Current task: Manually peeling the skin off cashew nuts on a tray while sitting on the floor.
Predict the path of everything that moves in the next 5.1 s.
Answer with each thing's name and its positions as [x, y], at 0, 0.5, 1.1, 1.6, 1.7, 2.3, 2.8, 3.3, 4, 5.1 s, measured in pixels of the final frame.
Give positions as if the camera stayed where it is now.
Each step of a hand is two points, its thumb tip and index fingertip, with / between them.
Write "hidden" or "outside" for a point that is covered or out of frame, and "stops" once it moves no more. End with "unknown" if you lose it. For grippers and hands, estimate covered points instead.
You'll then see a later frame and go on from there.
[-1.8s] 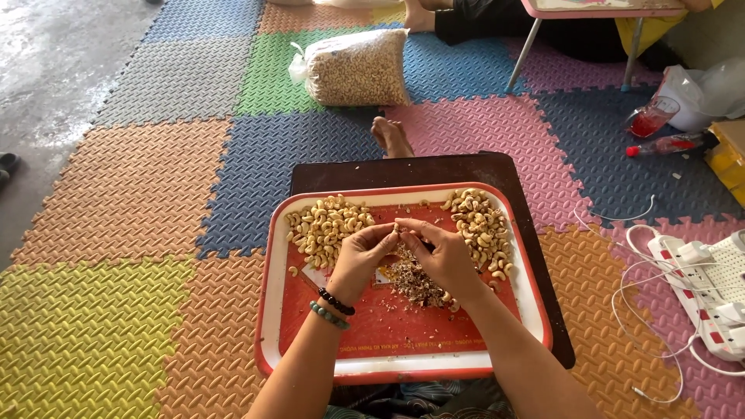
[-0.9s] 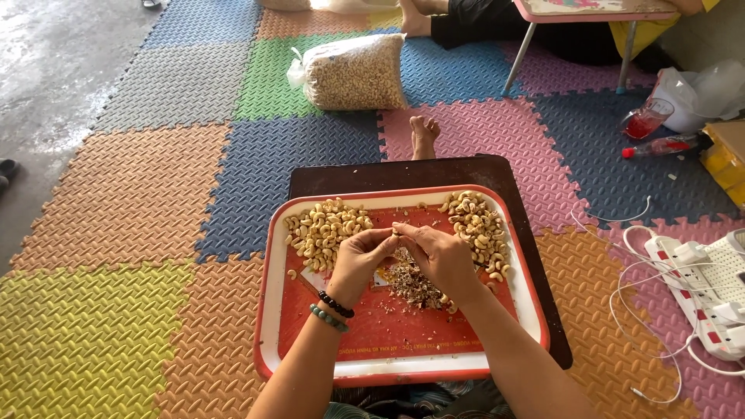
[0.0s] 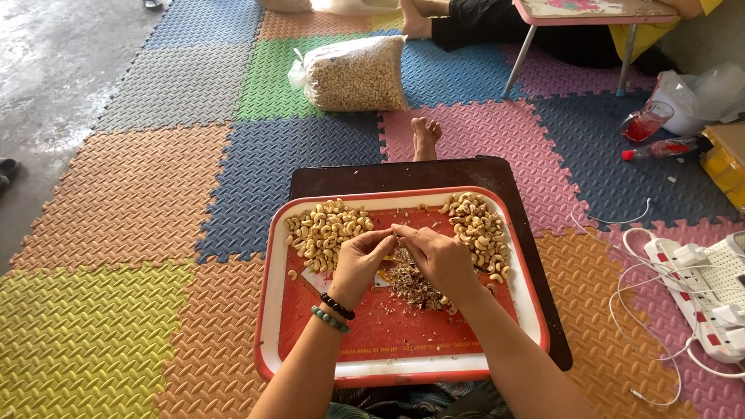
left hand: [391, 238]/[393, 230] [387, 236]/[390, 229] [392, 239]/[394, 232] [389, 238]/[392, 230] [390, 238]/[392, 231] [389, 234]/[390, 228] [389, 231]/[390, 224] [379, 226]/[388, 221] [389, 234]/[390, 221] [391, 240]/[387, 229]

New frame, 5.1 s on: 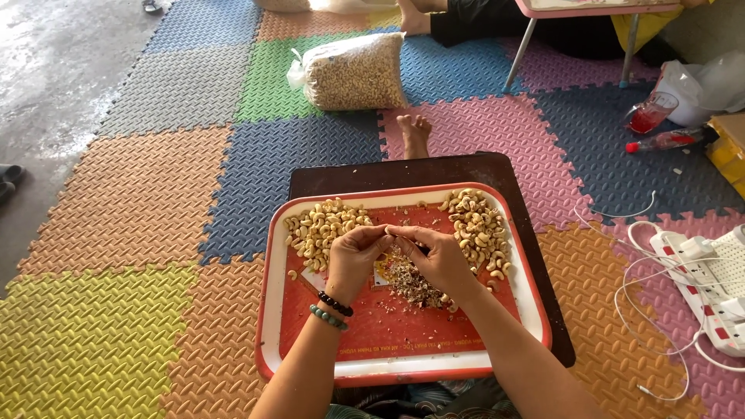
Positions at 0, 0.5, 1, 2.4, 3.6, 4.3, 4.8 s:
small dark peeling knife: [420, 246] [421, 245] [421, 243] [417, 246] [419, 246] [424, 235] [475, 207]
left hand: [390, 239]/[386, 228] [391, 240]/[386, 230] [393, 239]/[390, 225] [386, 233]/[386, 224] [391, 236]/[388, 227] [390, 237]/[389, 224] [349, 219]/[350, 206]
right hand: [393, 239]/[384, 229] [394, 239]/[386, 231] [394, 235]/[388, 231] [398, 236]/[391, 227] [396, 237]/[386, 225] [404, 230]/[397, 221] [455, 204]/[475, 174]

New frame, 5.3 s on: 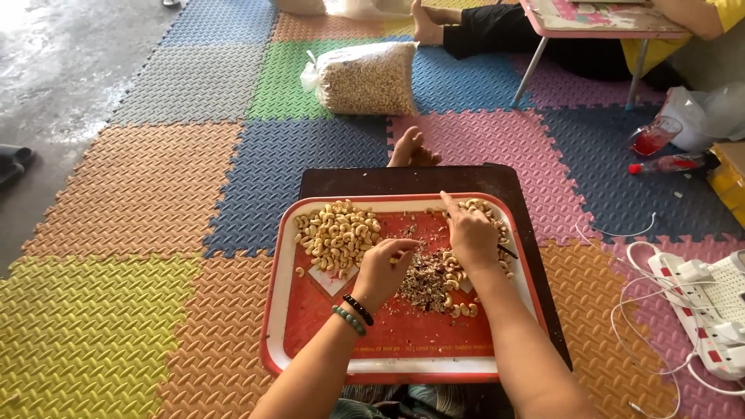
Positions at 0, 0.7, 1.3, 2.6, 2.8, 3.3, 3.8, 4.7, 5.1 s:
small dark peeling knife: [505, 250] [422, 240] [423, 249] hidden hidden [430, 246] [431, 243] [432, 239] [434, 254]
left hand: [410, 254]/[417, 243] [398, 238]/[398, 232] [395, 241]/[396, 228] [395, 241]/[397, 231] [396, 240]/[398, 231] [388, 234]/[397, 229] [354, 220]/[332, 213] [400, 242]/[405, 237] [396, 237]/[401, 229]
right hand: [450, 221]/[443, 193] [403, 249]/[406, 211] [404, 244]/[395, 227] [407, 244]/[398, 232] [412, 241]/[403, 230] [411, 240]/[403, 229] [434, 212]/[430, 187] [407, 247]/[417, 212] [418, 249]/[409, 234]

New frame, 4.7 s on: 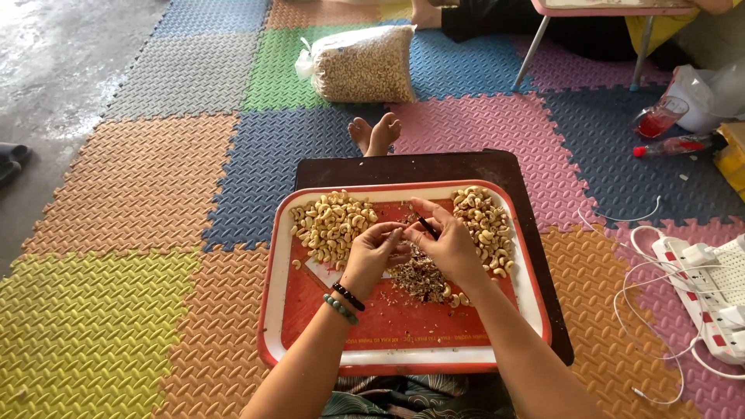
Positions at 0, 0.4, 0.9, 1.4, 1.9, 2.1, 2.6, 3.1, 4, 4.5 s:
small dark peeling knife: [427, 227] [429, 242] [430, 244] [429, 247] stops
right hand: [402, 236]/[411, 200] [413, 238]/[403, 223] [410, 241]/[401, 229] [409, 244]/[401, 235] [409, 242]/[400, 224] [412, 241]/[404, 221] [410, 243]/[402, 221] [408, 241]/[402, 223] stops

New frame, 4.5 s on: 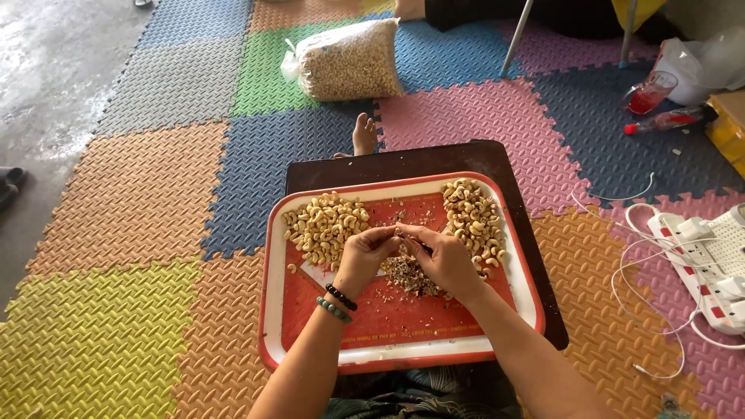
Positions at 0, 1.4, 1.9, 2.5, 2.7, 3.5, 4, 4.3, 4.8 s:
small dark peeling knife: [424, 247] [423, 243] [425, 244] [427, 241] [426, 242] [482, 249] [445, 222] stops
left hand: [396, 240]/[395, 228] [392, 235]/[393, 224] [392, 233]/[394, 225] [390, 231]/[397, 230] [387, 226]/[396, 228] [380, 226]/[379, 215] [386, 231]/[403, 214] [361, 225]/[364, 221] [387, 218]/[370, 200]
right hand: [403, 241]/[395, 226] [403, 240]/[397, 223] [405, 241]/[396, 222] [409, 233]/[402, 225] [407, 237]/[401, 225] [442, 239]/[435, 209] [432, 229]/[436, 194] stops

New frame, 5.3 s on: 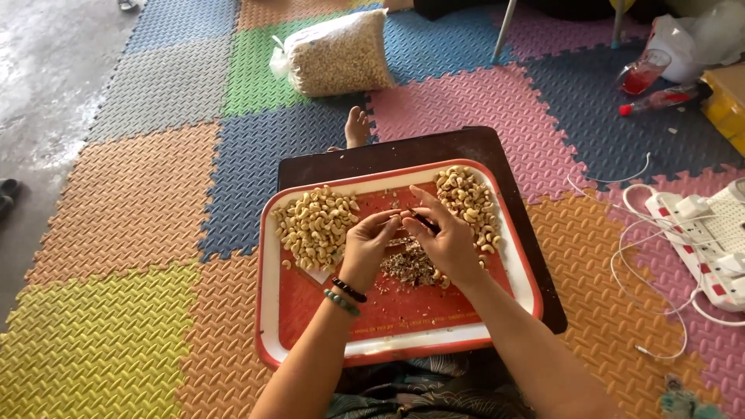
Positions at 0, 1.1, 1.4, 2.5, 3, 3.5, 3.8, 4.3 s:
small dark peeling knife: [425, 222] [415, 234] stops
cashew nut: [405, 215] [389, 218] stops
right hand: [405, 224]/[414, 189] [401, 228]/[392, 221] stops

